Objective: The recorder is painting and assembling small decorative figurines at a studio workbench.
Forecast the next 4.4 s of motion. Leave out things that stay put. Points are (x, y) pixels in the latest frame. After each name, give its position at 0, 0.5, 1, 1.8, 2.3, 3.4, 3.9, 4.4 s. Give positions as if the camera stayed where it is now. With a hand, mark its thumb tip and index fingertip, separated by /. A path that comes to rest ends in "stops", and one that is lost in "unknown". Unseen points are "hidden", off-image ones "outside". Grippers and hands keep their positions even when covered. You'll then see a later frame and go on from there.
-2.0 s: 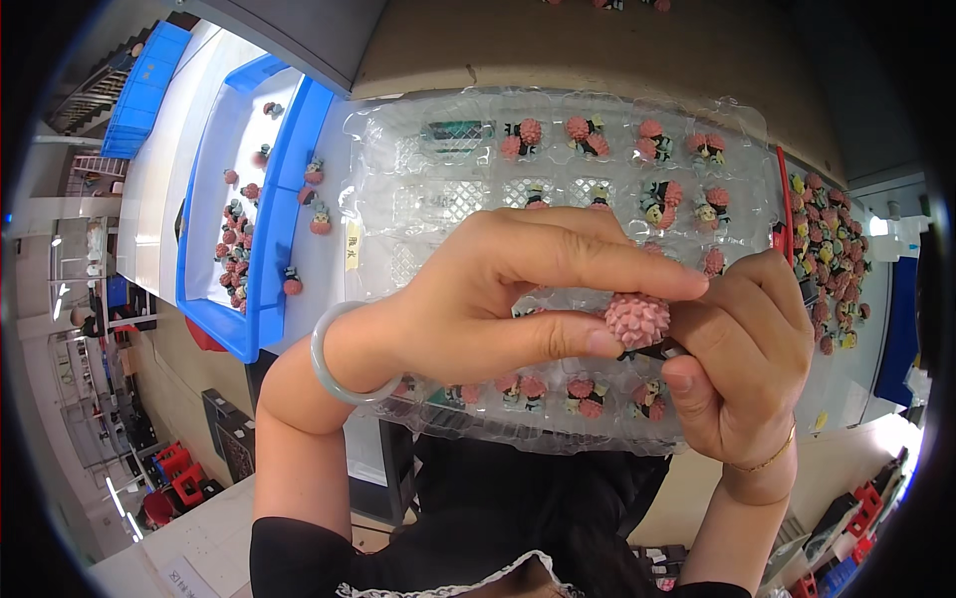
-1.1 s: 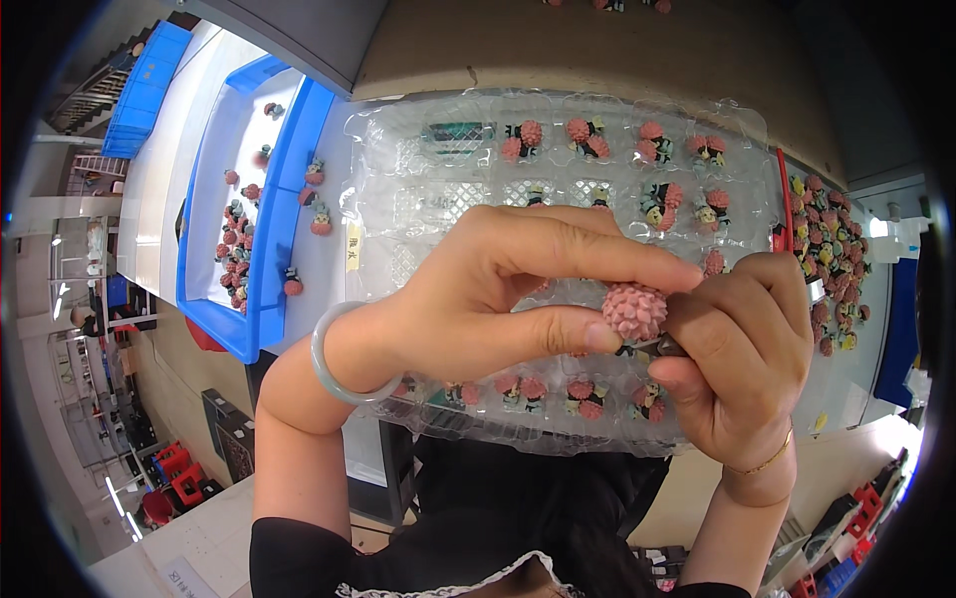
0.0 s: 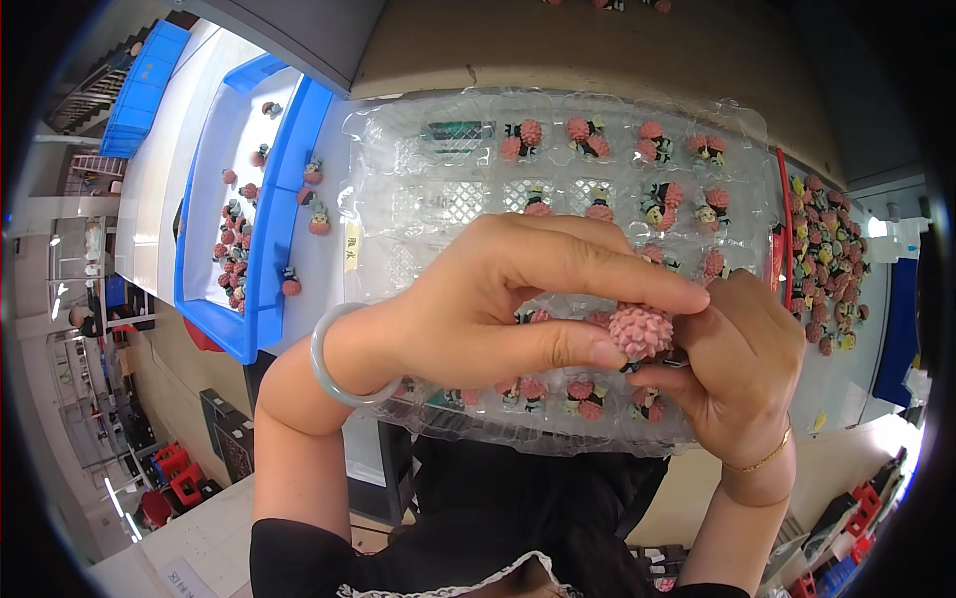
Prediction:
pink-haired figurine: (639, 332) (640, 331) (635, 344) (622, 284) (628, 277) hidden hidden hidden
small dark metal trimming knife: (674, 359) (672, 358) (663, 368) (732, 299) (740, 315) (789, 417) (848, 305) (863, 383)
thin wooden pick: hidden hidden hidden (665, 281) (666, 313) hidden hidden hidden
left hand: (618, 383)/(667, 307) (620, 388)/(667, 304) (616, 379)/(681, 322) (601, 336)/(664, 261) (607, 298)/(650, 253) (633, 511)/(672, 413) (554, 371)/(564, 342) (486, 354)/(478, 330)
right hand: (620, 385)/(672, 318) (619, 383)/(671, 319) (612, 398)/(664, 330) (683, 297)/(703, 280) (678, 321)/(697, 310) (781, 424)/(796, 392) (846, 313)/(844, 319) (861, 371)/(860, 380)

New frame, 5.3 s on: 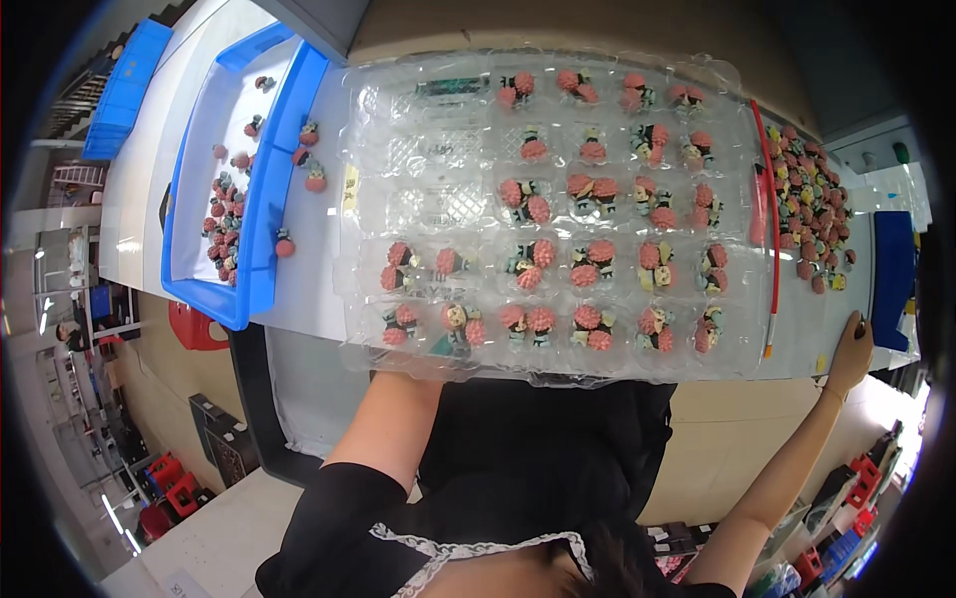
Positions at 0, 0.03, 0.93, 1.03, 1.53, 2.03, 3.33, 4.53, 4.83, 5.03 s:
left hand: (462, 326)/(450, 307) (461, 326)/(450, 307) (464, 321)/(454, 302) (468, 325)/(460, 306) (486, 358)/(488, 336) (507, 377)/(521, 361) (415, 503)/(433, 498) (567, 173)/(568, 160) (559, 165)/(560, 160) (569, 161)/(573, 162)

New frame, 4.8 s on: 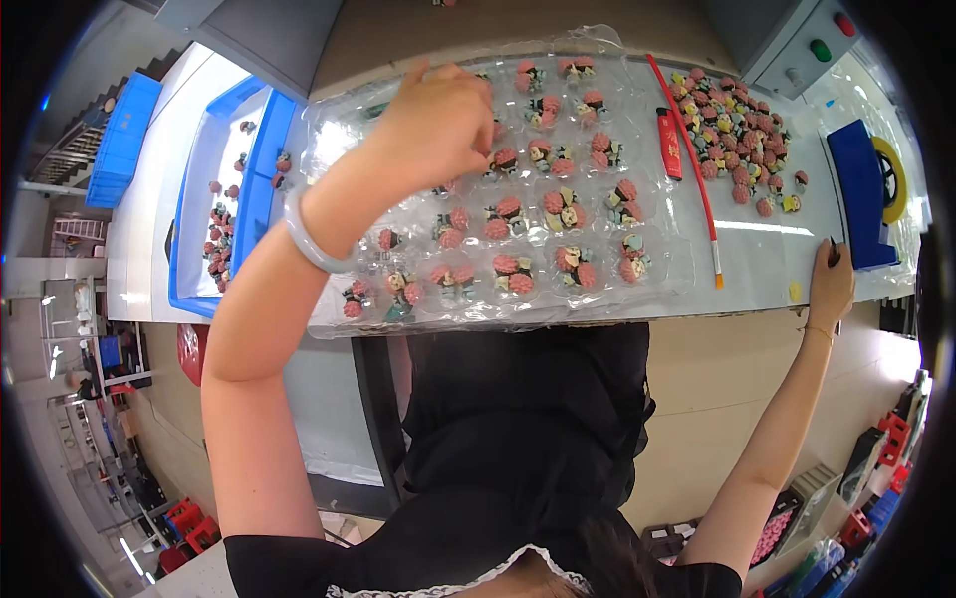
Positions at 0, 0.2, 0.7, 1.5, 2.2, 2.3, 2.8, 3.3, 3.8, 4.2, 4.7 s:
pink-haired figurine with pale blue body: (505, 161) (505, 161) (505, 161) (570, 363) (586, 377) (586, 376) (580, 376) (577, 364) (576, 389) (578, 396) (581, 397)
small dark metal trimming knife: (834, 254) (834, 254) (833, 252) (671, 381) (663, 401) (665, 401) (666, 380) (640, 375) (598, 393) stops
thin wooden pick: hidden hidden hidden (592, 358) (592, 380) (593, 386) (605, 374) (600, 374) hidden hidden hidden
left hand: (469, 151)/(469, 147) (477, 147)/(481, 147) (469, 139)/(475, 138) (550, 380)/(571, 340) (578, 420)/(591, 345) (578, 422)/(591, 343) (576, 424)/(586, 342) (565, 411)/(565, 332) (562, 442)/(571, 356) (563, 450)/(573, 361) (572, 438)/(576, 356)
right hand: (828, 242)/(831, 256) (826, 242)/(831, 256) (827, 240)/(830, 254) (602, 373)/(612, 347) (588, 391)/(602, 378) (588, 398)/(605, 384) (604, 388)/(623, 370) (622, 379)/(625, 362) (563, 408)/(604, 382) (561, 413)/(599, 382) (562, 415)/(596, 380)

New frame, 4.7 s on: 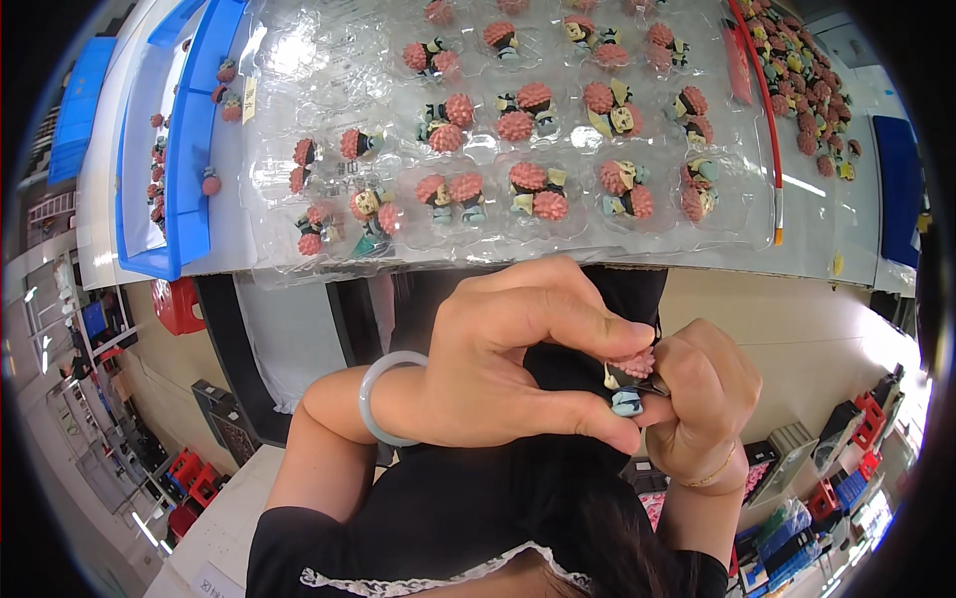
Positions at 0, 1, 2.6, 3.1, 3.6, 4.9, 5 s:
pink-haired figurine with pale blue body: (629, 380) (628, 378) (625, 376) (625, 376) (627, 366) stops
small dark metal trimming knife: (654, 387) (652, 386) (652, 379) (653, 378) (661, 377) (654, 370) (653, 368)
left hand: (623, 447)/(644, 335) (626, 440)/(643, 333) (617, 440)/(637, 337) (628, 431)/(642, 331) (612, 459)/(624, 332) unknown
right hand: (603, 404)/(651, 358) (604, 399)/(650, 362) (606, 395)/(650, 359) (607, 396)/(650, 358) (610, 393)/(664, 357) (608, 384)/(654, 356) (607, 385)/(652, 356)

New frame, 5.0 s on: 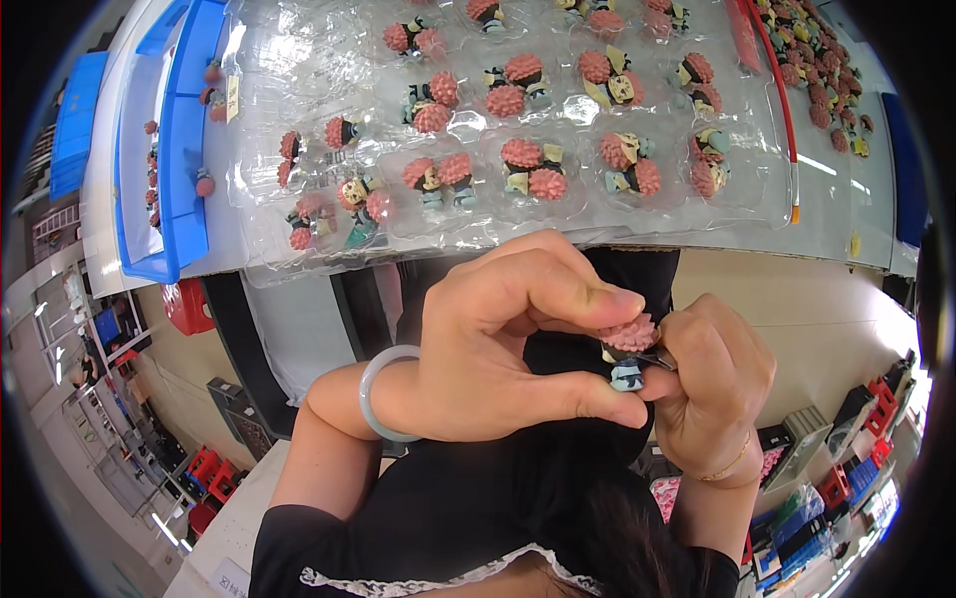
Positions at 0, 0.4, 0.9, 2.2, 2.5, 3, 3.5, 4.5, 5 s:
pink-haired figurine with pale blue body: (627, 351) (625, 353) (627, 349) (624, 369) (621, 367) (621, 374) stops
small dark metal trimming knife: (660, 360) (658, 361) (704, 364) (663, 370) (660, 368) (657, 379) (659, 381) hidden hidden
thin wooden pick: hidden hidden (669, 327) (664, 306) (660, 303) (661, 316) (662, 317) hidden hidden
left hand: (626, 422)/(628, 314) (626, 418)/(628, 315) (611, 428)/(629, 309) (620, 443)/(633, 336) (623, 434)/(626, 335) (623, 440)/(627, 343) stops
right hand: (609, 379)/(659, 347) (607, 380)/(659, 352) (626, 389)/(672, 344) (622, 373)/(680, 365) (617, 369)/(678, 365) (619, 376)/(673, 354) (622, 377)/(675, 362) unknown

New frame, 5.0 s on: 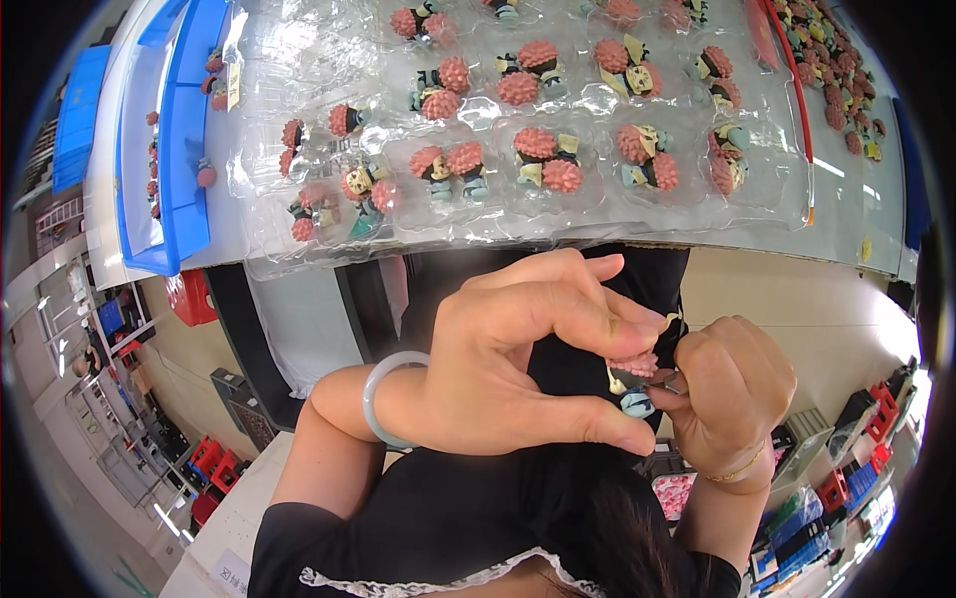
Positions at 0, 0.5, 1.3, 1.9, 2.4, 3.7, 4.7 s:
left hand: (631, 443)/(641, 349) (627, 447)/(645, 345) (631, 442)/(640, 346) (627, 452)/(631, 345) (623, 451)/(629, 339) (603, 472)/(629, 327) (618, 452)/(646, 338)

